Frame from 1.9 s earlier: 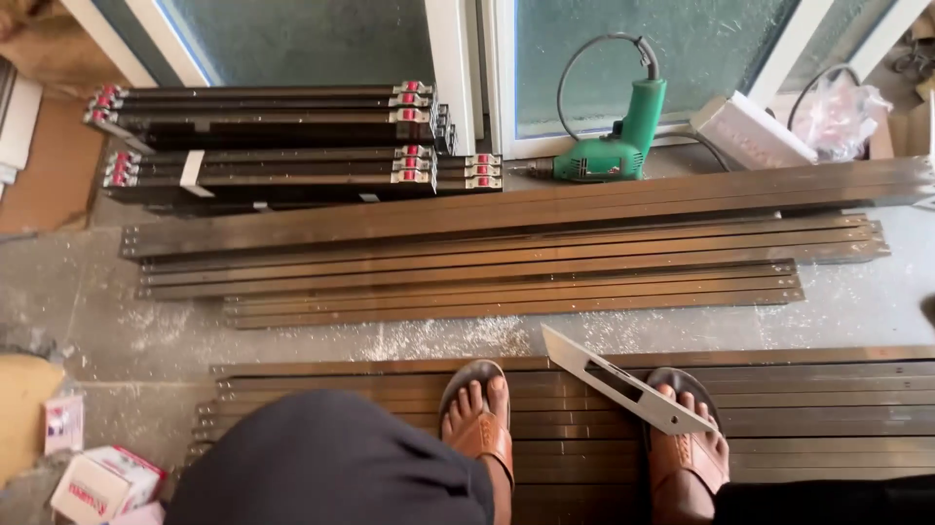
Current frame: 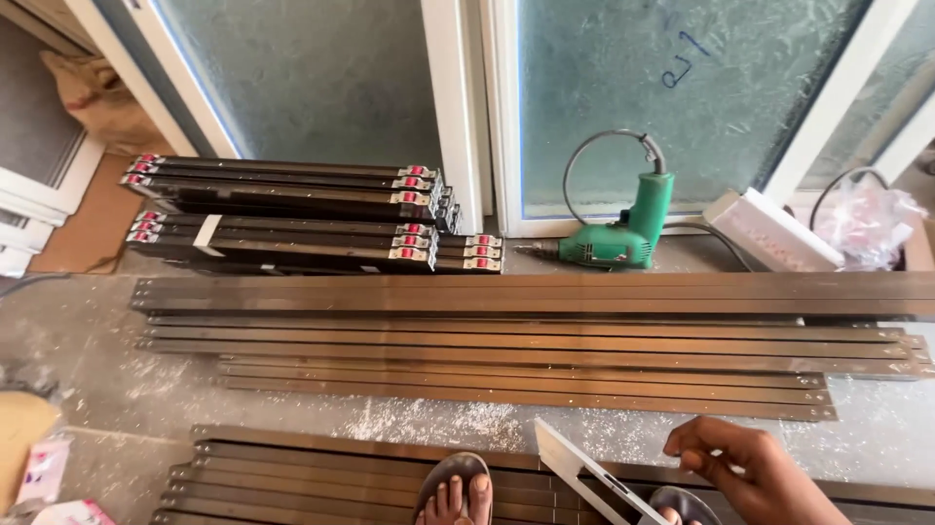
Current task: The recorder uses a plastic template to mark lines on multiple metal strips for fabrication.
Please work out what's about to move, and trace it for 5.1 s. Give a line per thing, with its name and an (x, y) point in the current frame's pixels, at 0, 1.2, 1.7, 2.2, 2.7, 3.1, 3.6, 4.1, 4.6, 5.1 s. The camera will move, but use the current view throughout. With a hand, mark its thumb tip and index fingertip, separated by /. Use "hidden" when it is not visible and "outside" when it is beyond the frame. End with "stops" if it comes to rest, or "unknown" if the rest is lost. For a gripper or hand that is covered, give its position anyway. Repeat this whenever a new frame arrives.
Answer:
white plastic slotted template: (606, 483) (606, 483) (628, 471) (586, 474) (582, 474) (595, 456) (556, 345) (538, 341) (525, 339) (539, 354)
long bronze metal strip: (533, 362) (533, 362) (533, 362) (533, 362) (483, 304) (505, 301) (501, 325) (496, 337) (487, 341) (494, 350)
small thin metal scriber: hidden hidden hidden hidden hidden hidden hidden (622, 419) (628, 415) (582, 398)
right hand: (677, 457)/(670, 451) (673, 436)/(664, 442) (654, 494)/(655, 493) outside outside outside (616, 419)/(614, 432) (626, 418)/(626, 418) (640, 410)/(635, 411) (588, 396)/(588, 393)

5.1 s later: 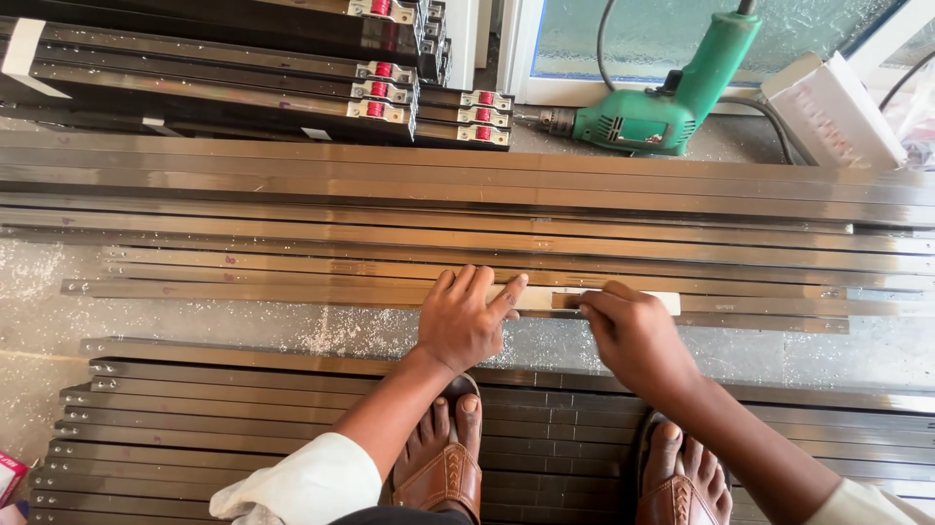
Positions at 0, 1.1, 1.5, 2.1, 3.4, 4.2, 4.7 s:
white plastic slotted template: (576, 302) (581, 305) (584, 305) (584, 304) (591, 302) (597, 309) (587, 311)
small thin metal scriber: (579, 309) (568, 300) (569, 300) (598, 308) (583, 318) (605, 311) (619, 307)
left hand: (503, 302)/(524, 280) (496, 309)/(535, 280) (502, 311)/(537, 280) (503, 312)/(535, 283) (519, 316)/(541, 280) (522, 322)/(542, 300) (518, 317)/(540, 297)
right hand: (586, 308)/(585, 304) (578, 311)/(574, 300) (575, 308)/(573, 307) (602, 318)/(600, 317) (590, 327)/(589, 328) (574, 322)/(571, 322) (618, 319)/(619, 321)

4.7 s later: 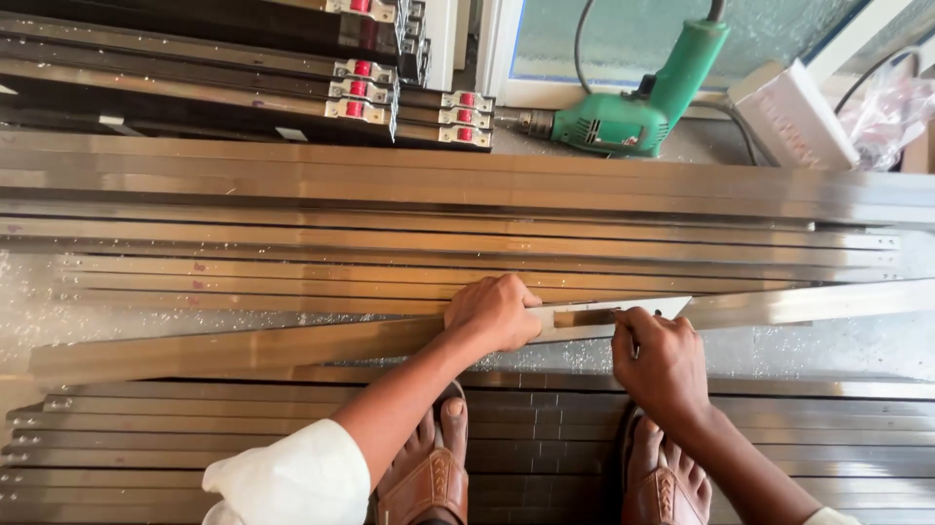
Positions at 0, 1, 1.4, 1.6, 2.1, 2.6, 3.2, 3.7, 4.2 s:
white plastic slotted template: (589, 318) (599, 323) (593, 322) (593, 321) (594, 319) (596, 321) (589, 321) (592, 319) (724, 296)
long bronze metal strip: (519, 328) (525, 329) (524, 330) (525, 331) (526, 330) (526, 330) (524, 332) (525, 331) (519, 350)
small thin metal scriber: (619, 312) (584, 319) (569, 321) (572, 320) hidden hidden hidden (617, 289) hidden
left hand: (521, 327)/(540, 306) (520, 331)/(541, 306) (523, 329)/(544, 314) (519, 331)/(542, 311) (531, 328)/(543, 312) (517, 331)/(541, 307) (517, 331)/(536, 307) (523, 332)/(534, 306) (502, 357)/(505, 327)
right hand: (620, 324)/(620, 326) (632, 338)/(630, 343) (576, 331)/(574, 327) (577, 328)/(575, 324) (611, 327)/(609, 331) (631, 327)/(634, 331) (598, 319)/(601, 325) (629, 286)/(628, 291) (776, 280)/(779, 282)

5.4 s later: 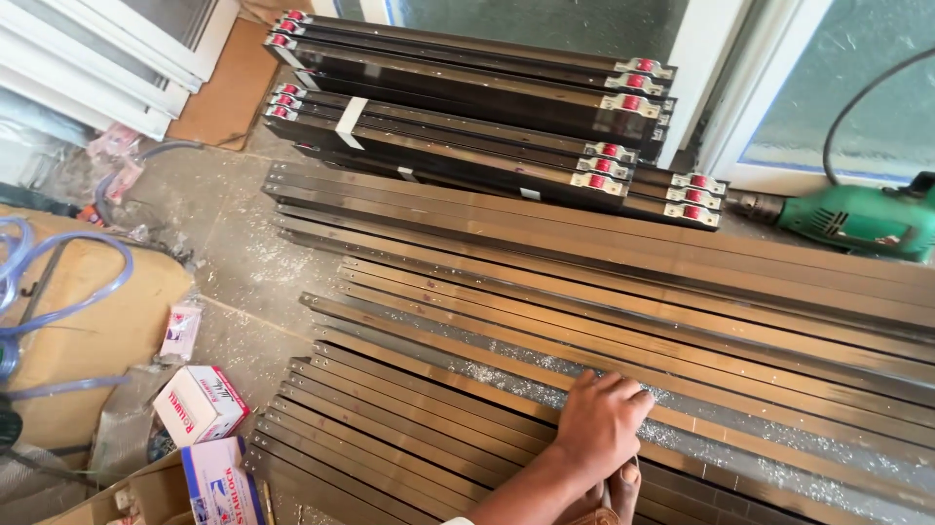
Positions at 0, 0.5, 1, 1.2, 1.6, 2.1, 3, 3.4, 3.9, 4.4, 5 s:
white plastic slotted template: hidden hidden hidden outside (841, 485) (807, 410) (798, 413) (799, 417) (792, 423) stops
long bronze metal strip: (665, 423) (653, 430) (704, 464) stops
long bronze metal strip: (665, 338) (665, 338) (701, 337) (735, 364) (746, 388) (716, 385) (714, 388) (714, 392) stops
small thin metal scriber: hidden hidden hidden hidden hidden hidden (793, 403) (786, 409) (804, 422) (821, 434) hidden
left hand: (627, 422)/(642, 400) (643, 418)/(631, 417) (592, 292)/(604, 284) (626, 320)/(630, 316) (705, 367)/(725, 355) (709, 387)/(732, 366) (681, 390)/(724, 366) (685, 387)/(723, 370) (698, 403)/(725, 376) (694, 410)/(732, 380) (698, 395)/(728, 380)

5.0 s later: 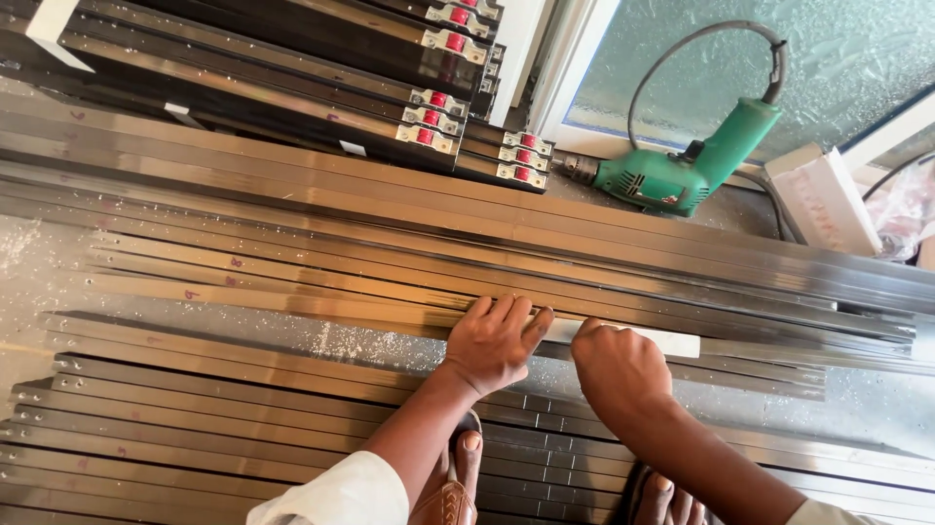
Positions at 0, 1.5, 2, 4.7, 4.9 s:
white plastic slotted template: (593, 334) (604, 381) (598, 386) (604, 356) (596, 377)
long bronze metal strip: (532, 325) (534, 393) (530, 393) (537, 366) (531, 387)
left hand: (521, 330)/(542, 310) (531, 400)/(531, 372) (527, 399)/(537, 382) (534, 398)/(532, 378) (535, 393)/(535, 372)
right hand: (604, 355)/(608, 343) (583, 393)/(582, 386) (583, 401)/(576, 403) (583, 375)/(580, 366) (580, 398)/(579, 390)

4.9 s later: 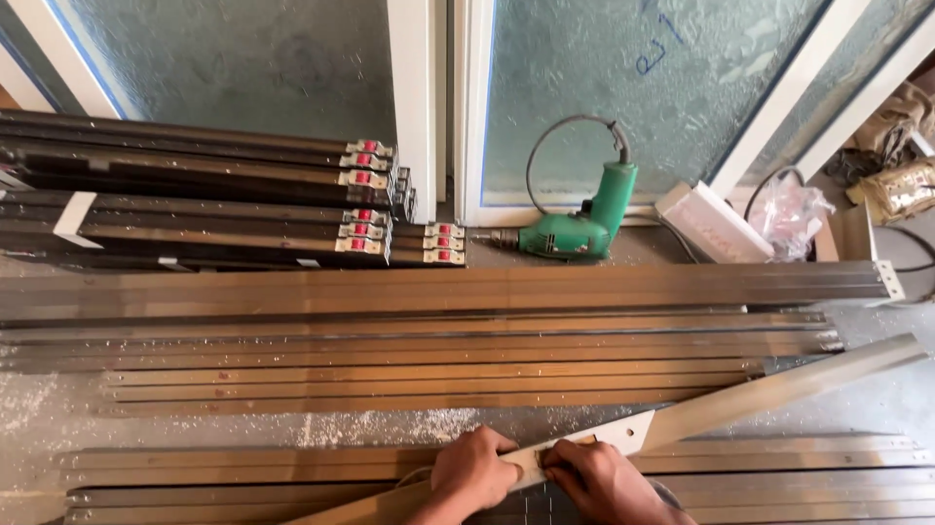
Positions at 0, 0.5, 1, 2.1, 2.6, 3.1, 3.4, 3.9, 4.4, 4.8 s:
white plastic slotted template: (570, 451) (574, 463) (572, 474) (575, 469) (572, 466) (573, 468) (572, 469) (578, 480) (740, 413) (706, 438)
long bronze metal strip: (511, 470) (515, 482) (509, 494) (513, 486) (510, 484) (511, 487) (512, 487) (512, 491) (502, 438) (512, 437)
small thin metal scriber: (546, 459) (594, 457) (595, 464) (603, 457) (550, 471) (564, 458) (572, 450) (585, 438) hidden hidden
left hand: (514, 474)/(515, 455) (509, 490)/(515, 468) (509, 494)/(513, 469) (505, 491)/(513, 466) (513, 485)/(516, 459) (511, 484)/(516, 463) (511, 489)/(517, 469) (520, 499)/(517, 466) (484, 451)/(486, 422) (484, 445)/(486, 432)
right hand: (553, 473)/(552, 464) (599, 464)/(595, 456) (623, 479)/(614, 475) (601, 467)/(603, 472) (557, 479)/(557, 480) (620, 473)/(625, 484) (559, 482)/(561, 488) (607, 434)/(608, 432) (788, 390)/(785, 406) (751, 410)/(748, 421)

